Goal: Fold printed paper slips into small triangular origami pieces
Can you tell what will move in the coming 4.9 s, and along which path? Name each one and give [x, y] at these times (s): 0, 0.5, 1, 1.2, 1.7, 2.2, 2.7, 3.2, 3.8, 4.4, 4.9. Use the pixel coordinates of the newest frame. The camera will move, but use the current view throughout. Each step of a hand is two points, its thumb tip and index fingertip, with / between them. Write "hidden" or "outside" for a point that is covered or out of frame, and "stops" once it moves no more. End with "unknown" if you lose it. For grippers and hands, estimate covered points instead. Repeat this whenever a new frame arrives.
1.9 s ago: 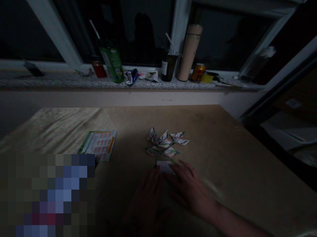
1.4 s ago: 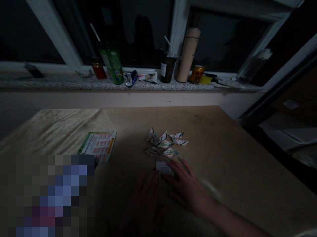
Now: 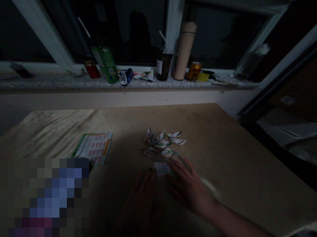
printed paper slip: [161, 169] [161, 169] [160, 168] [160, 167] [161, 170] [165, 174] [166, 176] [163, 176] stops
left hand: [160, 204]/[160, 178] [161, 204]/[159, 177] [160, 201]/[159, 176] [156, 193]/[159, 172] [154, 193]/[160, 179] [159, 201]/[165, 187] [159, 195]/[166, 181] [153, 188]/[159, 172] [161, 211]/[164, 179] [163, 214]/[164, 179] [162, 218]/[164, 180]
right hand: [173, 186]/[166, 179] [175, 182]/[169, 178] [175, 180]/[168, 175] [175, 181]/[166, 175] [175, 183]/[166, 177] [175, 192]/[167, 181] [175, 191]/[165, 186] [174, 187]/[167, 182] [176, 187]/[169, 181] [175, 191]/[168, 181] [174, 190]/[169, 182]

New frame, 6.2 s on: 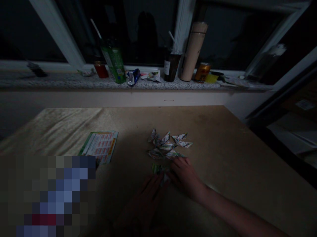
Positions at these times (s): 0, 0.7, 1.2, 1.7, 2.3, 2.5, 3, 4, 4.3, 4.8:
left hand: [166, 227]/[169, 182] [166, 224]/[169, 181] [164, 226]/[169, 184] [158, 226]/[168, 189] [163, 230]/[168, 187] [163, 233]/[168, 188] [164, 232]/[168, 188] [165, 232]/[167, 189] [163, 231]/[168, 189] [164, 234]/[168, 189]
right hand: [168, 172]/[170, 173] [168, 172]/[169, 171] [169, 172]/[169, 172] [167, 171]/[168, 170] [174, 192]/[165, 184] [175, 203]/[165, 185] [178, 200]/[169, 183] [181, 189]/[172, 177] [182, 188]/[174, 176] [182, 185]/[175, 173]

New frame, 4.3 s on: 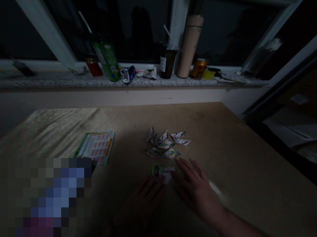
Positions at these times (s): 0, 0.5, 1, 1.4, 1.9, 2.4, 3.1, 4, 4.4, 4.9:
left hand: [163, 229]/[167, 188] [165, 233]/[167, 188] [165, 230]/[167, 187] [164, 232]/[167, 187] [163, 228]/[167, 188] [163, 226]/[167, 188] [160, 225]/[167, 189] [171, 215]/[174, 190] [167, 208]/[171, 195] [172, 225]/[174, 185]
right hand: [181, 186]/[173, 174] [181, 183]/[174, 172] [180, 187]/[172, 176] [181, 183]/[174, 172] [180, 188]/[172, 179] [176, 196]/[168, 186] [178, 193]/[166, 184] [176, 173]/[171, 166] [174, 173]/[170, 169] [172, 173]/[166, 165]

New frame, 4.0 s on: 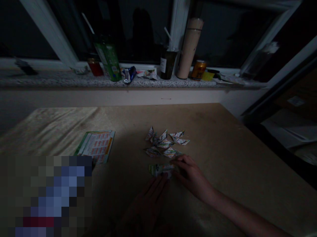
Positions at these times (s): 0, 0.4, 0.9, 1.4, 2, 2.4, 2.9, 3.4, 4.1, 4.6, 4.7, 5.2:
left hand: [169, 213]/[172, 189] [166, 206]/[169, 194] [170, 223]/[173, 183] [168, 220]/[168, 183] [167, 219]/[166, 182] [166, 220]/[165, 182] stops
right hand: [175, 172]/[170, 165] [172, 172]/[169, 168] [171, 172]/[164, 164] [171, 173]/[165, 168] [172, 180]/[161, 171] [173, 189]/[162, 174] [173, 195]/[161, 178] [173, 194]/[161, 179] [177, 190]/[169, 173] [181, 184]/[174, 174] [181, 184]/[173, 173] [177, 192]/[168, 173]

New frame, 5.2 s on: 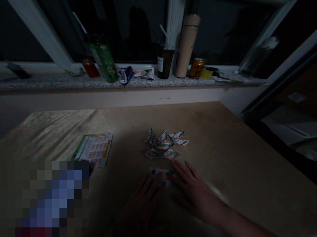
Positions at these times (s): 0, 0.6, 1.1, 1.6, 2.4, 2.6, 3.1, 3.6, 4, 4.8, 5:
printed paper slip: [162, 176] [162, 176] [162, 176] [161, 176] [161, 176] [162, 176] [165, 185] [167, 188] [166, 191] [162, 179] [161, 177]
left hand: [165, 223]/[167, 185] [165, 223]/[166, 184] [169, 225]/[166, 184] [169, 224]/[166, 183] [166, 225]/[165, 184] [166, 221]/[165, 184] [164, 194]/[165, 185] [164, 202]/[171, 193] [166, 207]/[172, 197] [152, 187]/[159, 177] [149, 180]/[155, 170]
right hand: [178, 195]/[168, 175] [174, 196]/[164, 175] [173, 191]/[162, 175] [175, 190]/[165, 175] [180, 183]/[173, 176] [179, 183]/[173, 176] [175, 193]/[170, 181] [172, 197]/[168, 187] [174, 201]/[169, 192] [168, 183]/[172, 188] [167, 178]/[176, 185]

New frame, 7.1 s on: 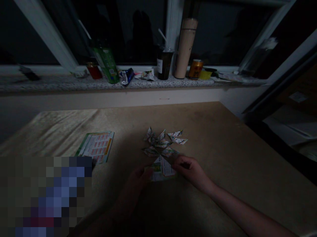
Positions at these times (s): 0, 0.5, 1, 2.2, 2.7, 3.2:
printed paper slip: [161, 169] [161, 169] [161, 172] [163, 176] [162, 173] [163, 171]
left hand: [153, 167]/[157, 164] [160, 171]/[162, 177] [161, 172]/[161, 180] [163, 178]/[162, 185] [160, 174]/[160, 180] [160, 172]/[162, 177]
right hand: [172, 166]/[176, 171] [177, 158]/[179, 171] [173, 170]/[169, 179] [171, 180]/[183, 189] [169, 173]/[179, 184] [170, 169]/[184, 177]

